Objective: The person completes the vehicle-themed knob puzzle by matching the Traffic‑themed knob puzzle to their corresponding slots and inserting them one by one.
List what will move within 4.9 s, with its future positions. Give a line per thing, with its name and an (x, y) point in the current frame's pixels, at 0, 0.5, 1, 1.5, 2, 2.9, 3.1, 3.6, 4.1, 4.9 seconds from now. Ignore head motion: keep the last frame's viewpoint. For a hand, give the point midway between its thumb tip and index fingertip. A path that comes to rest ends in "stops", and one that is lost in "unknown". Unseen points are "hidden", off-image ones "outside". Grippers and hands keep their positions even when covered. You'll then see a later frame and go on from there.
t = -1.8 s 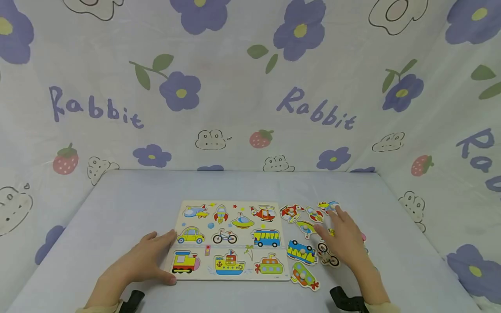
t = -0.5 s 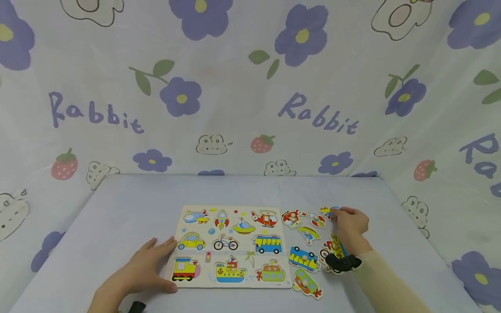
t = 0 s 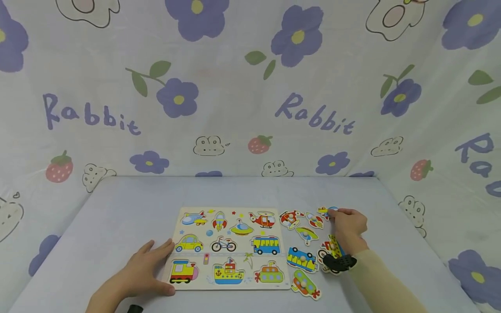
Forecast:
blue and yellow airplane puzzle piece: (328, 212) (328, 212) (327, 211) (323, 211) (323, 210) (304, 204) (293, 205) (267, 214) (241, 213) (209, 221)
right hand: (330, 205) (330, 205) (329, 204) (326, 203) (325, 202) (305, 197) (295, 198) (271, 205) (246, 203) (218, 210)

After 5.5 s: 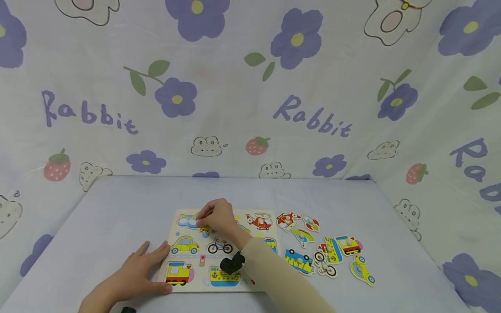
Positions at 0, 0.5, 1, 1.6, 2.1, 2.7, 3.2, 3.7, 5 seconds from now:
right hand: (207, 214) (204, 214) (198, 213) stops

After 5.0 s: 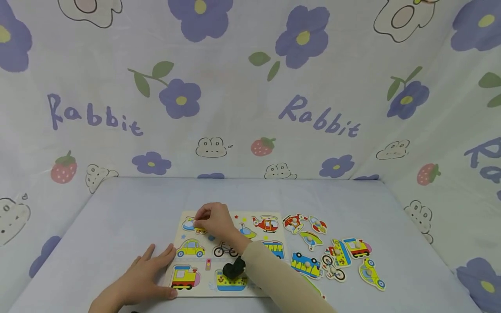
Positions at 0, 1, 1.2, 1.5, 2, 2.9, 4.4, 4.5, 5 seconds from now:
right hand: (204, 215) (203, 214) (203, 213) (203, 214) (203, 213) (204, 213) (286, 206) (296, 208) (326, 212)

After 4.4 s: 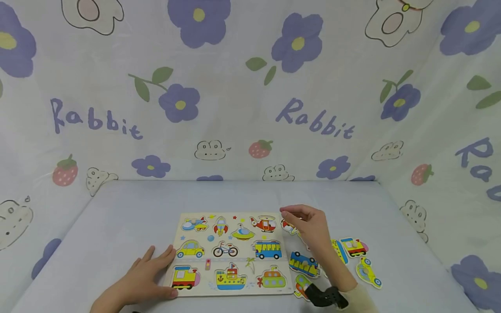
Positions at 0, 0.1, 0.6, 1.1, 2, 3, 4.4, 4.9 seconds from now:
red and white rocket puzzle piece: (315, 225) (315, 225) (315, 225) (315, 225) (317, 225) (317, 225) (265, 220) (236, 225)
right hand: (284, 207) (293, 208) (323, 212) (319, 214) (313, 216) (313, 215) (269, 210) (243, 215)

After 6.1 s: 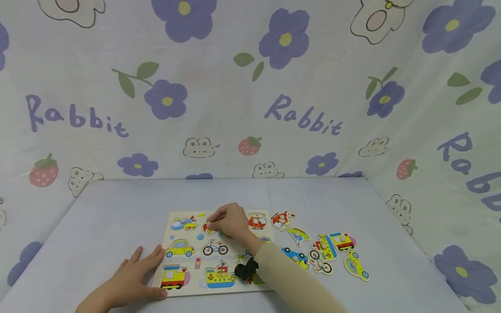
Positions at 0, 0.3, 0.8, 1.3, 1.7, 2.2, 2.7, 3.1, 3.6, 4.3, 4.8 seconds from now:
right hand: (217, 217) (218, 218) (218, 217) (218, 217) (218, 217) (218, 217) (218, 217) (218, 217) (218, 217) (282, 225) (294, 227)

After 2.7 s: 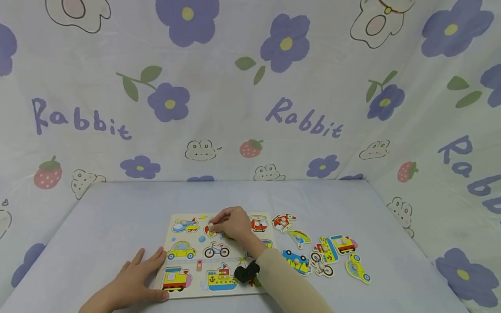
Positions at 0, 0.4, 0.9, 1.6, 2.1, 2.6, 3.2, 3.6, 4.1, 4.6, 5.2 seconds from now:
yellow and blue UFO puzzle piece: (299, 237) (299, 237) (299, 237) (298, 238) (298, 239) (298, 239) (295, 241) (288, 242) (280, 242) (264, 238) (247, 237)
right hand: (219, 219) (220, 219) (220, 219) (283, 227) (295, 229) (296, 231) (295, 231) (290, 232) (279, 228) (266, 223) (251, 223)

